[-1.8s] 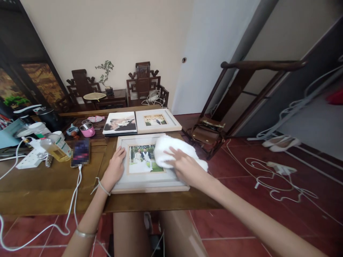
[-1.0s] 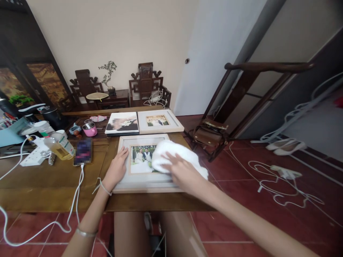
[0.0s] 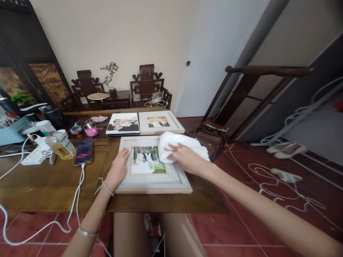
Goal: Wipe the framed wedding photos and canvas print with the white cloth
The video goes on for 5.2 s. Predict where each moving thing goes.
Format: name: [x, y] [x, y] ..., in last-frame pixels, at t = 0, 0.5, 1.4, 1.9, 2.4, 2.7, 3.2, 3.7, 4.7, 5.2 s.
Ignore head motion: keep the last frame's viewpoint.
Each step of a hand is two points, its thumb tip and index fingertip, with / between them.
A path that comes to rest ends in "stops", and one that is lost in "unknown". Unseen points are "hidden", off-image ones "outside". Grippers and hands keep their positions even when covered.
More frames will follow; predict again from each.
white cloth: [180, 146] [168, 138] [176, 140] [181, 157] [182, 155] [188, 177] [169, 138] [172, 171] [166, 166] [162, 154]
right hand: [181, 158]/[169, 161] [165, 149]/[154, 146] [177, 150]/[164, 151] [181, 171]/[164, 166] [180, 170]/[167, 168] [187, 196]/[167, 195] [164, 149]/[155, 146] [170, 186]/[151, 184] [166, 181]/[146, 177] [158, 166]/[146, 168]

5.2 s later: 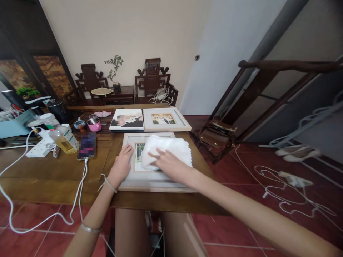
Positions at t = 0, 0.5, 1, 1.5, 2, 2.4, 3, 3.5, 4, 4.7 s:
white cloth: [167, 152] [167, 145] [166, 169] [151, 134] [157, 154] [150, 148] [183, 169] [151, 187] [213, 187] [196, 188]
left hand: [125, 160]/[135, 149] [125, 161]/[135, 149] [126, 161]/[135, 148] [126, 159]/[135, 148] [134, 154]/[135, 145] [131, 151]/[131, 140] [127, 158]/[136, 148] [126, 158]/[135, 150] [127, 157]/[137, 149] [132, 158]/[139, 153]
right hand: [163, 164]/[149, 165] [162, 157]/[149, 155] [168, 182]/[148, 187] [148, 147]/[137, 146] [153, 169]/[140, 168] [138, 159]/[132, 158] [174, 188]/[161, 190] [128, 207]/[126, 203] [196, 199]/[188, 200] [176, 206]/[175, 208]

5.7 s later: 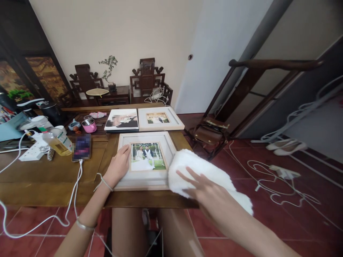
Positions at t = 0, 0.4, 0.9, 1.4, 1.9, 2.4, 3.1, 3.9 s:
white cloth: [203, 177] [178, 142] [141, 133] [134, 132] [176, 133] [184, 147] [196, 175] [173, 153]
right hand: [204, 197]/[180, 191] [176, 151]/[161, 145] [134, 141]/[129, 142] [128, 140]/[124, 141] [177, 142]/[166, 145] [186, 160]/[168, 160] [201, 192]/[175, 193] [172, 168]/[157, 167]

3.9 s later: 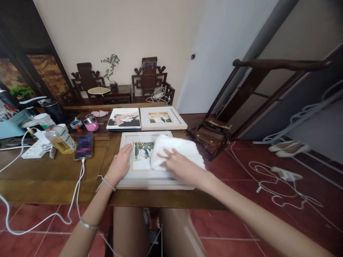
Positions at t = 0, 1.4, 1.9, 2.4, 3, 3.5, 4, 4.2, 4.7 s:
white cloth: [176, 153] [162, 146] [157, 161] [140, 132] [155, 132] [162, 131] [198, 159] [197, 160] [179, 148]
right hand: [176, 168]/[159, 167] [158, 161]/[143, 157] [156, 176]/[140, 177] [135, 142]/[127, 142] [147, 143]/[140, 142] [156, 140]/[149, 141] [194, 174]/[180, 177] [197, 176]/[178, 176] [174, 162]/[163, 162]

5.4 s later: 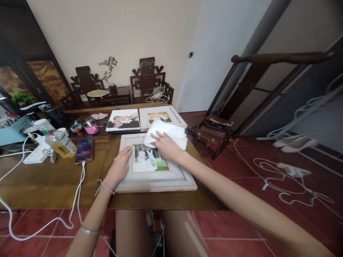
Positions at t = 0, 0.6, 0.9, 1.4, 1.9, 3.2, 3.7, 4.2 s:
white cloth: [166, 135] [162, 152] [153, 136] [158, 145] [150, 157] [198, 178] [187, 146] [196, 160]
left hand: [123, 161]/[133, 148] [124, 161]/[134, 148] [124, 161]/[134, 148] [131, 154]/[133, 145] [126, 151]/[128, 141] [124, 161]/[133, 148] stops
right hand: [162, 148]/[151, 145] [163, 166]/[144, 164] [152, 150]/[139, 147] [154, 159]/[139, 156] [141, 178]/[130, 172] [191, 200]/[174, 196] [191, 164]/[172, 162] [200, 181]/[175, 174]

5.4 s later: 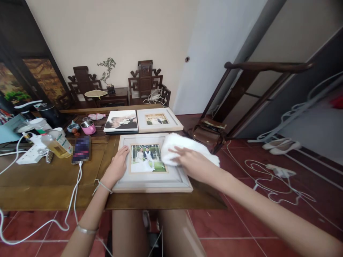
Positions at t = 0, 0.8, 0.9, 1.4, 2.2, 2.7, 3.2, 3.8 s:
white cloth: [186, 150] [187, 179] [179, 161] [173, 147] [162, 138] [172, 180] [137, 134] [177, 136]
right hand: [188, 163]/[169, 162] [194, 197]/[168, 195] [180, 179]/[161, 173] [164, 161]/[158, 160] [158, 150]/[150, 147] [176, 201]/[155, 195] [133, 143]/[125, 142] [177, 146]/[166, 148]

